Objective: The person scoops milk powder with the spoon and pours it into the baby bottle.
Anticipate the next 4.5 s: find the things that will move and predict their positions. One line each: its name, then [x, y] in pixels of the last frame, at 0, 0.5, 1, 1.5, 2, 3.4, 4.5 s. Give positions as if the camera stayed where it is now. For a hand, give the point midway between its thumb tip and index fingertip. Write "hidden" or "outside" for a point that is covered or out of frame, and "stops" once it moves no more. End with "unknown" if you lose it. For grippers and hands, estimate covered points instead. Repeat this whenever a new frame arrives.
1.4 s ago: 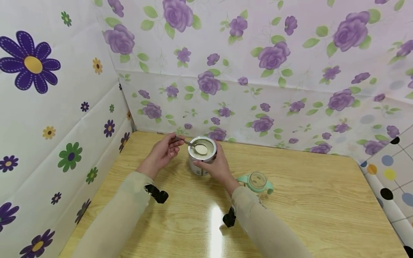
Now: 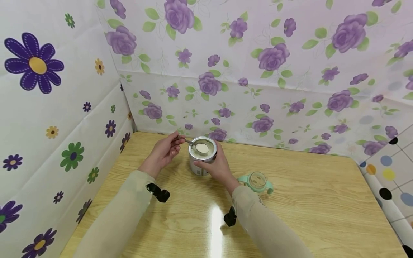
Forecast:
small dark spoon: [192, 143] [193, 142] [193, 142] [192, 142] [191, 142] [207, 137] [249, 166]
left hand: [180, 134] [180, 132] [179, 132] [179, 133] [178, 132] [191, 127] [237, 151]
right hand: [201, 150] [205, 148] [210, 143] [223, 145] [252, 170] [248, 179] [249, 179]

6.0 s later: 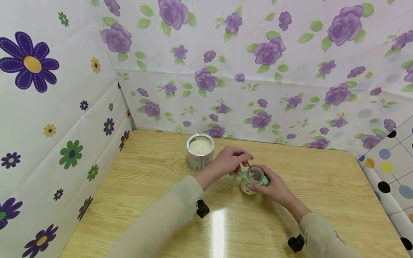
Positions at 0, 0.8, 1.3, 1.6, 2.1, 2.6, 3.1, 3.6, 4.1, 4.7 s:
small dark spoon: [250, 170] [250, 168] [250, 169] [250, 168] [250, 168] [249, 160] [221, 138] [190, 135] [192, 142] [193, 141]
left hand: [249, 157] [245, 155] [245, 153] [246, 153] [242, 151] [237, 145] [206, 125] [181, 125] [182, 133] [183, 132]
right hand: [246, 175] [246, 175] [246, 175] [246, 174] [246, 175] [247, 175] [246, 176] [246, 176] [248, 172] [221, 144]

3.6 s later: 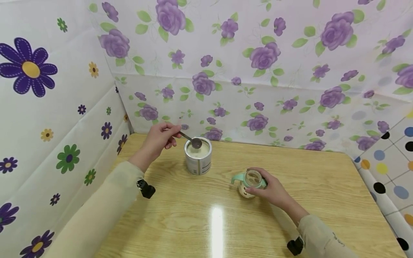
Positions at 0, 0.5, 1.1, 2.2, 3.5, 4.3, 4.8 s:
small dark spoon: [188, 138] [190, 144] [191, 144] [192, 144] [195, 145] [192, 150] [190, 149]
left hand: [179, 128] [180, 136] [181, 135] [184, 133] [187, 134] [183, 136] [179, 138]
right hand: [244, 178] [245, 174] [218, 147] [198, 149] stops

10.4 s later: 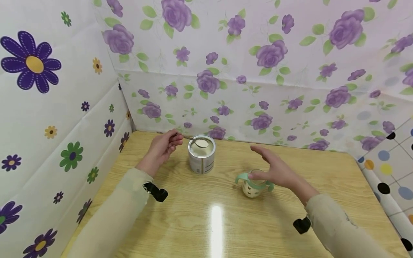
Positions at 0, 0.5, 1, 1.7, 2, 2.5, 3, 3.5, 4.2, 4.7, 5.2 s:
small dark spoon: [192, 139] [203, 136] [224, 139] [249, 163] [252, 168] stops
left hand: [178, 131] [186, 127] [207, 129] [234, 150] [243, 154] [246, 155] [245, 156] [244, 154] [244, 157] stops
right hand: [246, 159] [250, 174] [249, 179] stops

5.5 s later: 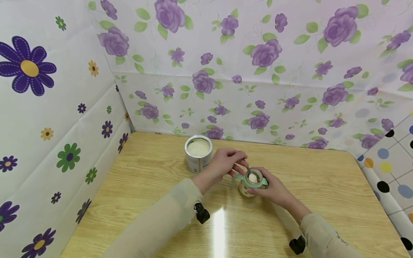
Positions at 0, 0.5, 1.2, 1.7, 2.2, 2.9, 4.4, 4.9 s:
small dark spoon: [249, 171] [250, 171] [250, 171] [249, 171] [249, 169] [250, 170] [188, 137] [193, 143]
left hand: [244, 155] [245, 156] [243, 157] [242, 156] [244, 157] [247, 154] [184, 126] [187, 133]

